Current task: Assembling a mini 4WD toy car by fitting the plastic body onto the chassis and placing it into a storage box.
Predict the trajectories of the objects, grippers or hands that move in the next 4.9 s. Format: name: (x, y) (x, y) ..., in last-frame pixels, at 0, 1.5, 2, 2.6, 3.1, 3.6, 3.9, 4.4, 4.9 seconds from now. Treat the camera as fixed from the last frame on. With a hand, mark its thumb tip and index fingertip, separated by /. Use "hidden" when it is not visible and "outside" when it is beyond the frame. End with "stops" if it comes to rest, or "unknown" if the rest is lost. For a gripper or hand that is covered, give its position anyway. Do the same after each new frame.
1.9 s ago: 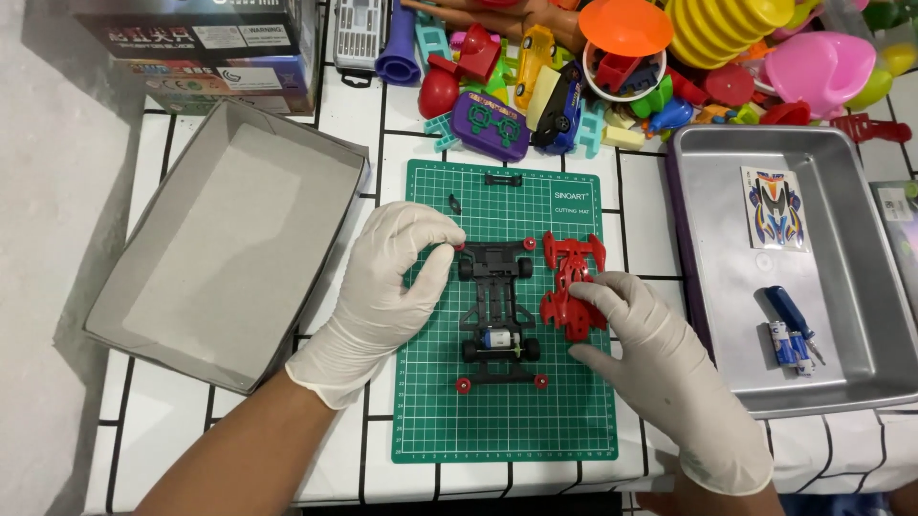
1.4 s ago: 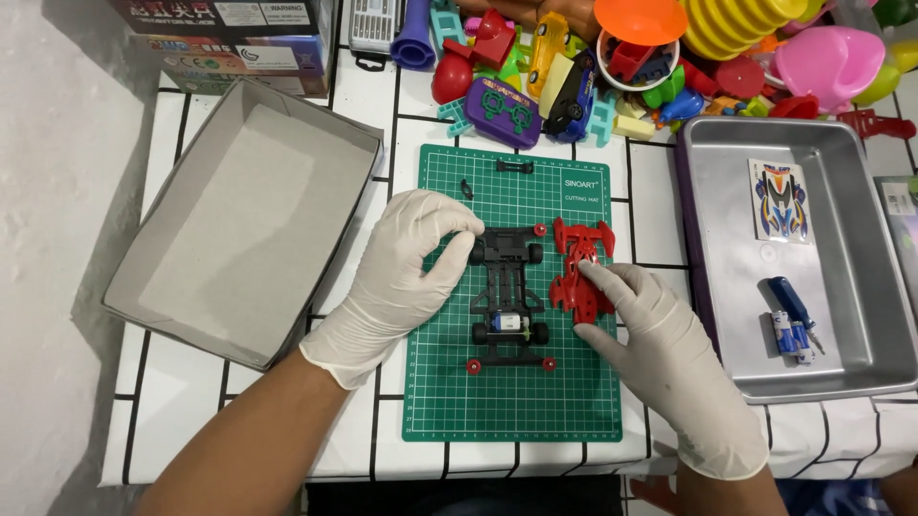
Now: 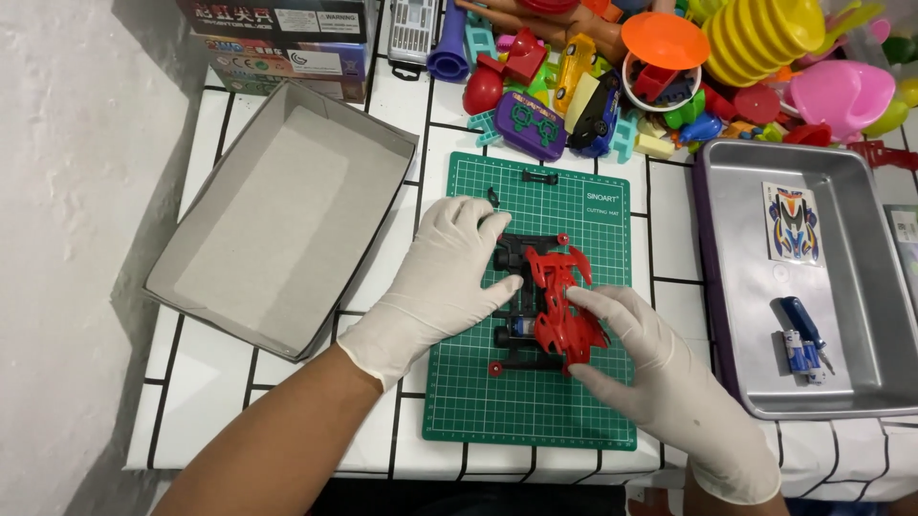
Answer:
red plastic car body shell: (562, 305) (564, 311) (562, 309) (564, 302) (563, 303) (561, 305) (560, 302) (554, 258) (530, 233)
black toy car chassis with wheels: (522, 302) (539, 305) (548, 305) (552, 303) (551, 304) (551, 307) (550, 308) (548, 269) (523, 247)
left hand: (520, 282)/(504, 220) (550, 278)/(540, 238) (546, 290)/(547, 243) (543, 291)/(562, 238) (543, 290)/(563, 233) (544, 293)/(567, 237) (548, 290)/(563, 235) (533, 253)/(558, 220) (526, 247)/(536, 196)
right hand: (574, 370)/(565, 292) (570, 374)/(579, 307) (570, 370)/(578, 305) (575, 360)/(582, 304) (574, 362)/(581, 306) (570, 363)/(580, 306) (566, 365)/(575, 301) (559, 328)/(570, 253) (539, 298)/(533, 223)

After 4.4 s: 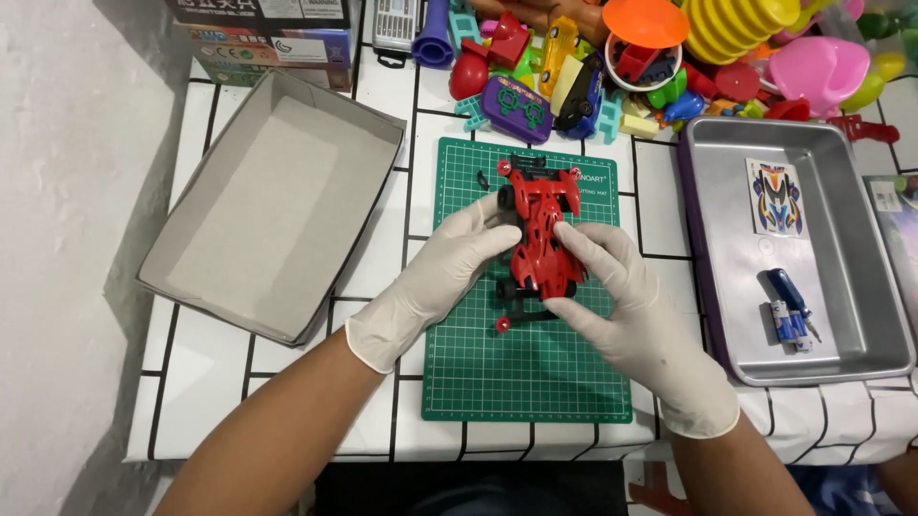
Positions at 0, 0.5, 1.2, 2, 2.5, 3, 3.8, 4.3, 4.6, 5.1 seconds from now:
red plastic car body shell: (544, 235) (518, 213) (524, 217) (522, 218) (521, 215) (524, 207) (531, 207) (414, 137) (413, 141) (509, 199)
black toy car chassis with wheels: (538, 247) (513, 227) (518, 232) (518, 232) (517, 229) (518, 215) (523, 215) (417, 149) (419, 152) (506, 213)
left hand: (523, 231)/(546, 198) (516, 225)/(524, 177) (540, 228)/(513, 186) (548, 235)/(514, 190) (546, 242)/(512, 187) (547, 247)/(525, 166) (547, 257)/(524, 186) (455, 164)/(413, 119) (455, 163)/(419, 124) (532, 229)/(509, 183)
right hand: (551, 304)/(559, 229) (531, 276)/(522, 202) (545, 270)/(533, 219) (543, 271)/(530, 217) (542, 270)/(530, 213) (546, 256)/(552, 214) (523, 265)/(527, 221) (557, 225)/(558, 197) (529, 227)/(519, 201) (512, 277)/(522, 198)

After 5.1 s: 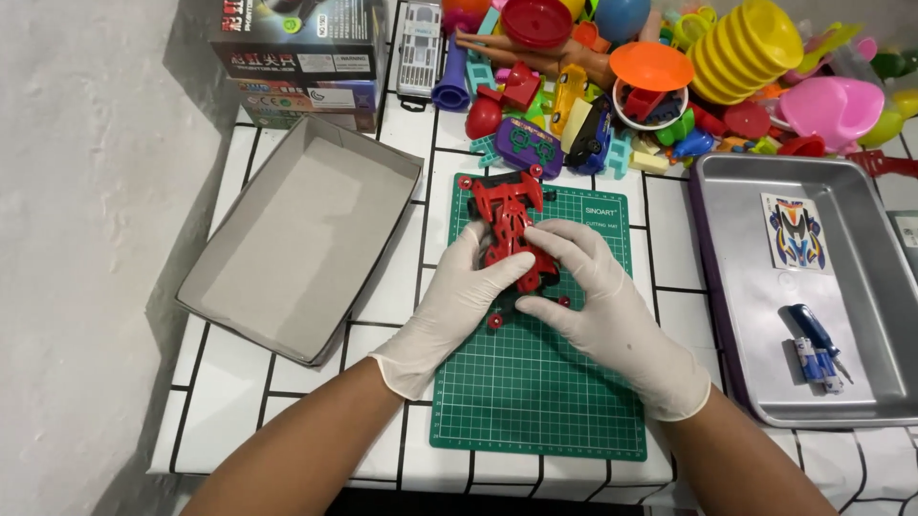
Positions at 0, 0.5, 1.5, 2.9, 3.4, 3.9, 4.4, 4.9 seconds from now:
red plastic car body shell: (512, 229) (531, 235) (543, 233) (555, 281) stops
black toy car chassis with wheels: (512, 244) (523, 255) (495, 248) (487, 238) (498, 247) (505, 250) stops
black plastic battery clip bar: (546, 195) hidden hidden (545, 188) (569, 201) (520, 243) (504, 241) (506, 236)
left hand: (537, 258)/(516, 216) (504, 236)/(521, 213) (484, 220)/(505, 217) (473, 214)/(487, 208) (480, 213)/(493, 210) (491, 223)/(514, 221) (490, 223)/(516, 224) (498, 224)/(522, 217)
right hand: (517, 305)/(527, 229) (534, 298)/(546, 236) (545, 293)/(557, 222) (561, 196)/(553, 193) (601, 197)/(587, 191) (537, 253)/(522, 231) (528, 247)/(513, 232) (529, 243)/(517, 228)

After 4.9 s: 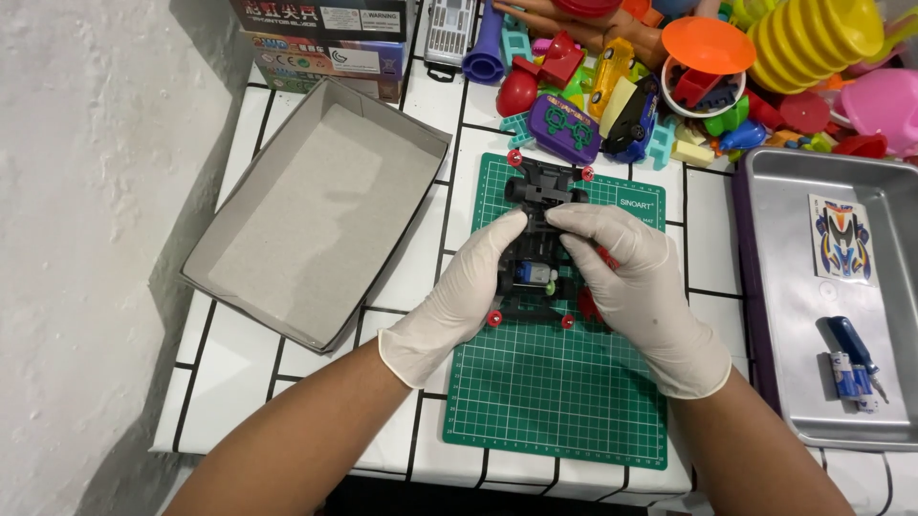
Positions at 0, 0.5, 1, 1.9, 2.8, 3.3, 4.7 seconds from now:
red plastic car body shell: (592, 294) (592, 294) (592, 294) (592, 294) (592, 294) (592, 294) (614, 270)
black toy car chassis with wheels: (539, 241) (536, 236) (539, 235) (535, 235) (553, 281) (551, 284) (513, 231)
black plastic battery clip bar: (542, 228) (539, 225) (544, 226) (542, 222) (557, 251) (555, 251) (513, 213)
left hand: (530, 212)/(554, 205) (522, 216)/(515, 204) (544, 217)/(555, 194) (530, 214)/(546, 196) (566, 256)/(585, 230) (552, 262)/(580, 243) (497, 203)/(529, 196)
right hand: (562, 235)/(550, 217) (610, 218)/(600, 210) (552, 238)/(556, 218) (560, 236)/(570, 216) (569, 257)/(561, 225) (562, 261)/(559, 229) (584, 323)/(604, 252)

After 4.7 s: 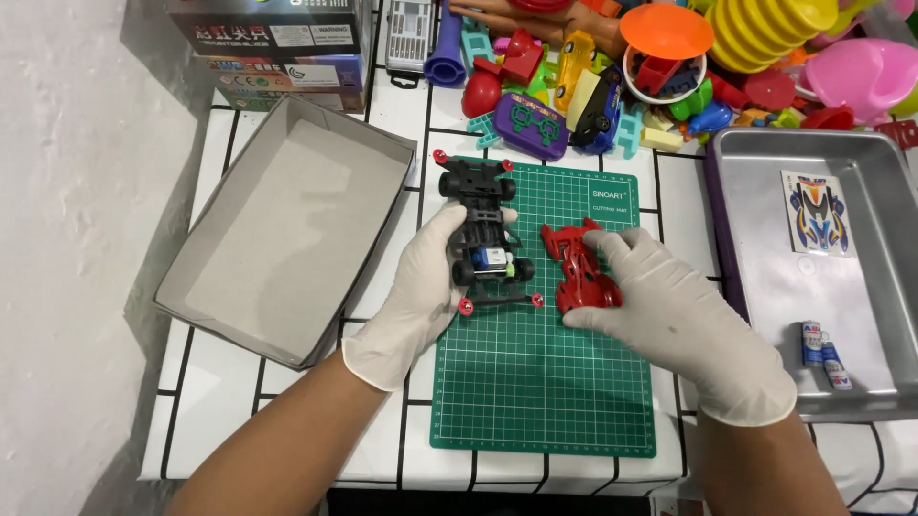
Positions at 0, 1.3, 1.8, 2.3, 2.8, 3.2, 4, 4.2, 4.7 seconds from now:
red plastic car body shell: (579, 268) (512, 253) (502, 244) (504, 236) (502, 236) (498, 240) (485, 233) stops
black toy car chassis with wheels: (485, 234) (494, 253) (503, 256) (504, 254) (506, 254) (508, 255) (500, 247) stops
left hand: (465, 207)/(499, 198) (479, 225)/(517, 217) (482, 232)/(520, 202) (490, 225)/(532, 196) (491, 226)/(533, 200) (501, 229)/(531, 205) (488, 221)/(516, 208) (498, 223)/(520, 202) (505, 232)/(517, 210)
right hand: (565, 319)/(580, 247) (530, 323)/(529, 222) (528, 318)/(526, 221) (530, 315)/(527, 217) (526, 310)/(526, 217) (521, 309)/(524, 216) (538, 280)/(518, 245) (538, 279)/(518, 245) (535, 276)/(510, 246)

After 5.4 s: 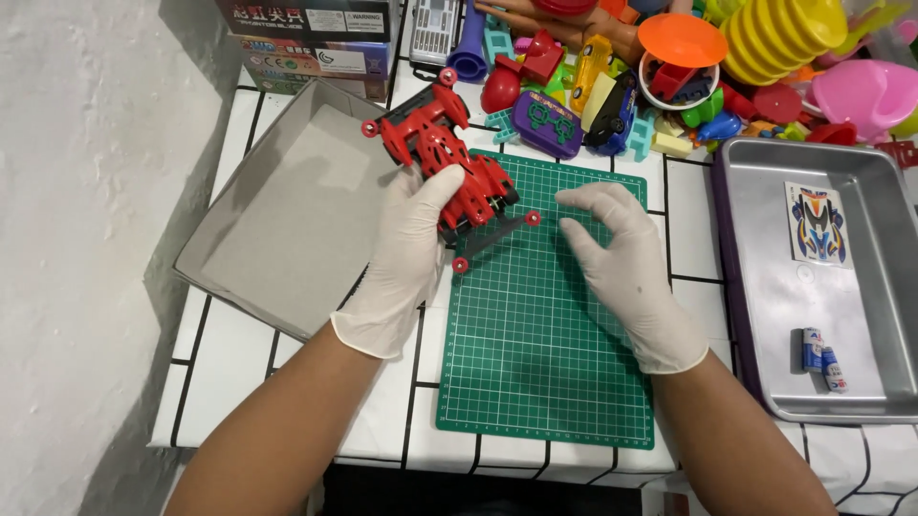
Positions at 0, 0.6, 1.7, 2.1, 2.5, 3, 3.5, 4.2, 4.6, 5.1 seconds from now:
red plastic car body shell: (446, 158) (459, 164) (489, 196) (502, 204) (507, 208) (505, 212) (523, 203) (516, 208) (525, 221) (519, 216)
black toy car chassis with wheels: (453, 172) (466, 180) (491, 211) (501, 220) (506, 224) (507, 226) (526, 219) (516, 226) (523, 237) (520, 235)
small black plastic body latch: hidden (524, 201) (530, 252) (533, 275) (538, 275) (542, 271) hidden hidden hidden hidden
left hand: (470, 161)/(458, 148) (476, 165)/(466, 153) (508, 181)/(502, 190) (522, 188)/(517, 194) (528, 194)/(521, 199) (527, 195)/(517, 201) (541, 184)/(527, 192) (538, 198)/(526, 201) (544, 211)/(534, 217) (548, 202)/(536, 204)
right hand: (566, 218)/(557, 196) (524, 204)/(520, 199) (521, 271)/(522, 276) (538, 271)/(533, 277) (537, 277)/(543, 288) (542, 267)/(555, 277) (561, 254)/(562, 262) (560, 261)/(542, 274) (570, 266)/(549, 273) (551, 280)/(541, 296)

